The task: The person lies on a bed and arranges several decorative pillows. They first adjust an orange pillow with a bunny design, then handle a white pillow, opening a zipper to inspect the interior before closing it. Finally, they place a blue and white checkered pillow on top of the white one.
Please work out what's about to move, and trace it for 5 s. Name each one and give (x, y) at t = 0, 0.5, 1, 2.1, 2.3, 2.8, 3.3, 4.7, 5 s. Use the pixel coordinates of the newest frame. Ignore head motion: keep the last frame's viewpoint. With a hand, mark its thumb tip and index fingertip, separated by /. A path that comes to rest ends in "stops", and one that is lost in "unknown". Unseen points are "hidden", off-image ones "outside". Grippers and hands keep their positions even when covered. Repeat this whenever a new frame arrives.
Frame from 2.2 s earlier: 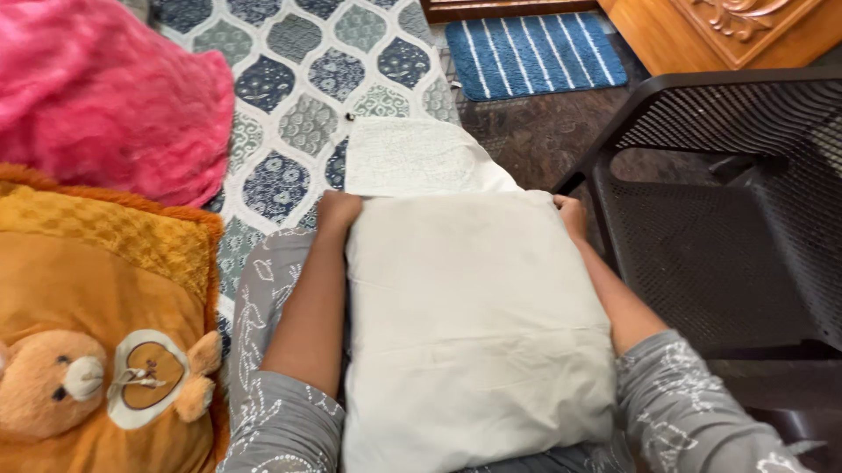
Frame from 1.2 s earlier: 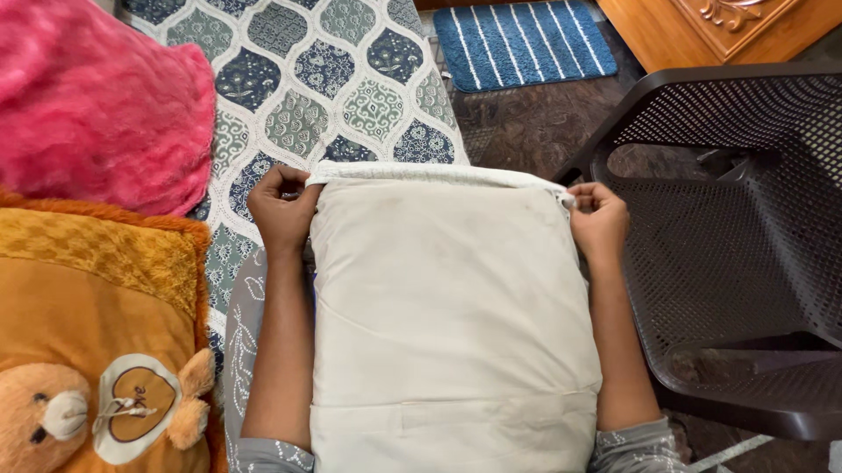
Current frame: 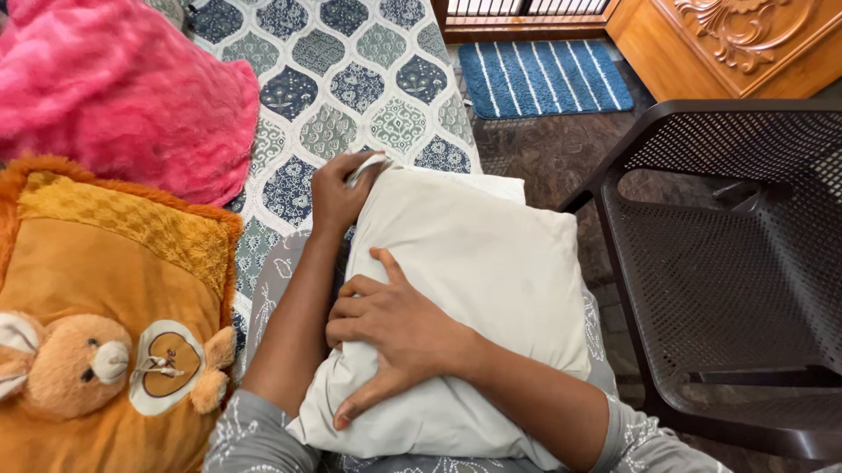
beige pillow insert: (454, 313) (458, 317) (441, 324) (449, 317) (479, 300) (535, 281) (519, 327) (526, 321) (523, 304)
white textured cushion cover: (454, 181) (464, 173) (434, 176) (436, 181) (472, 160) (455, 165) (492, 186) (507, 188) (505, 180)
left hand: (379, 163)/(375, 156) (430, 180)/(411, 183) (406, 207)/(399, 200) (409, 243)/(385, 224) (416, 233)/(398, 216) (613, 225)/(598, 157) (629, 279)/(600, 245) (424, 219)/(426, 232) (426, 217)/(431, 230)
right hand: (346, 429)/(347, 350) (343, 437)/(347, 362) (410, 211)/(420, 175) (538, 228)/(542, 230) (565, 203)/(567, 203) (580, 177)/(585, 172) (611, 210)/(618, 204) (472, 435)/(466, 349) (490, 397)/(504, 333)

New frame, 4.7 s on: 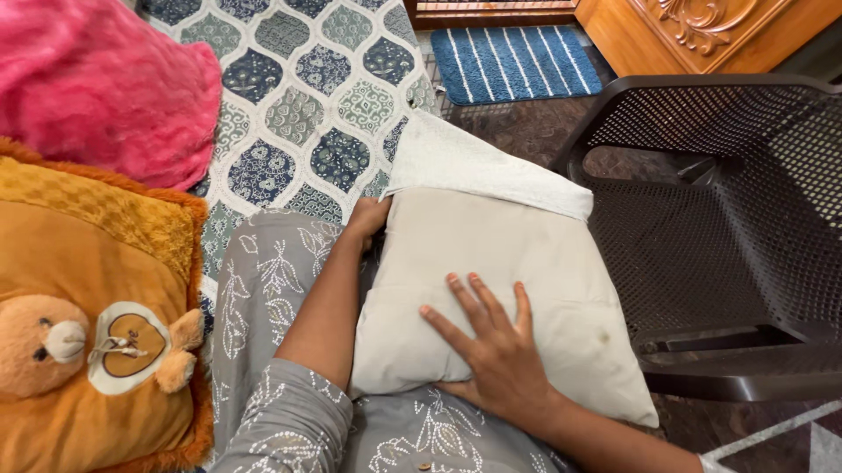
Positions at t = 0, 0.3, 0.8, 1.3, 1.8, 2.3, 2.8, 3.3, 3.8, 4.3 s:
beige pillow insert: (493, 292) (488, 276) (475, 246) (434, 226) (432, 233) (432, 213) (421, 228) (428, 231) (430, 226) (440, 206)
white textured cushion cover: (474, 166) (472, 157) (450, 156) (425, 149) (427, 150) (399, 127) (430, 137) (425, 144) (415, 150) (411, 136)
left hand: (394, 197)/(397, 211) (396, 196)/(401, 209) (375, 209)/(365, 214) (337, 199)/(333, 192) (492, 177)/(493, 162) (529, 103)/(530, 110) (540, 189)/(544, 184) (351, 168)/(343, 150) (330, 183)/(321, 192) (351, 190)/(349, 190)
right hand: (433, 389)/(424, 304) (451, 355)/(461, 289) (439, 301)/(431, 246) (438, 249)/(440, 202) (512, 198)/(504, 205) (510, 196)/(517, 158) (504, 206)/(505, 190) (492, 193)/(496, 184) (354, 303)/(350, 214) (381, 238)/(373, 175)

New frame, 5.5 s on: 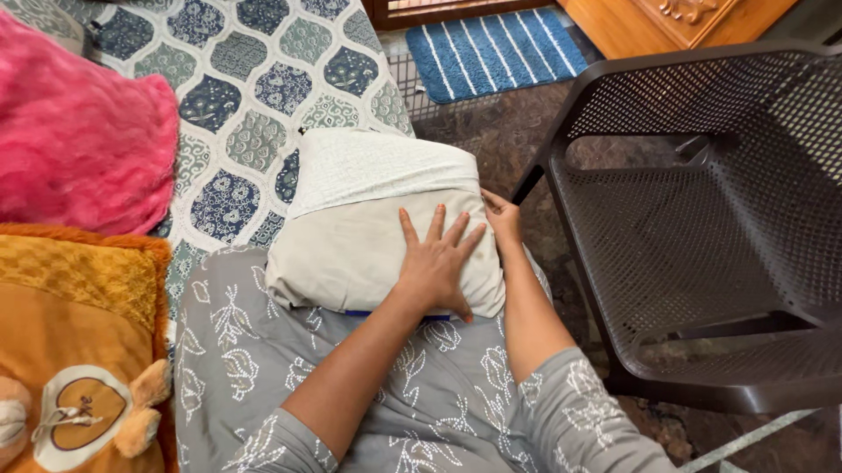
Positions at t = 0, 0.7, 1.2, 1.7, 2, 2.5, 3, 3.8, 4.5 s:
beige pillow insert: (388, 234) (391, 223) (382, 228) (390, 227) (394, 233) (394, 237) (401, 245) (407, 229) (410, 225)
white textured cushion cover: (379, 168) (394, 158) (398, 166) (392, 164) (408, 165) (396, 171) (381, 172) (398, 152) (378, 158)
left hand: (460, 324)/(478, 224) (469, 266)/(454, 188) (461, 287)/(451, 231) (342, 236)/(282, 217) (353, 256)/(304, 212) (341, 252)/(332, 225) (332, 247)/(313, 228) (325, 221)/(317, 241) (312, 245)/(311, 276)
right hand: (482, 201)/(481, 187) (498, 182)/(491, 186) (452, 225)/(474, 234) (380, 208)/(379, 198) (334, 179)/(331, 170) (300, 202)/(300, 195) (317, 228)/(324, 225) (355, 225)/(350, 189) (336, 233)/(329, 206)

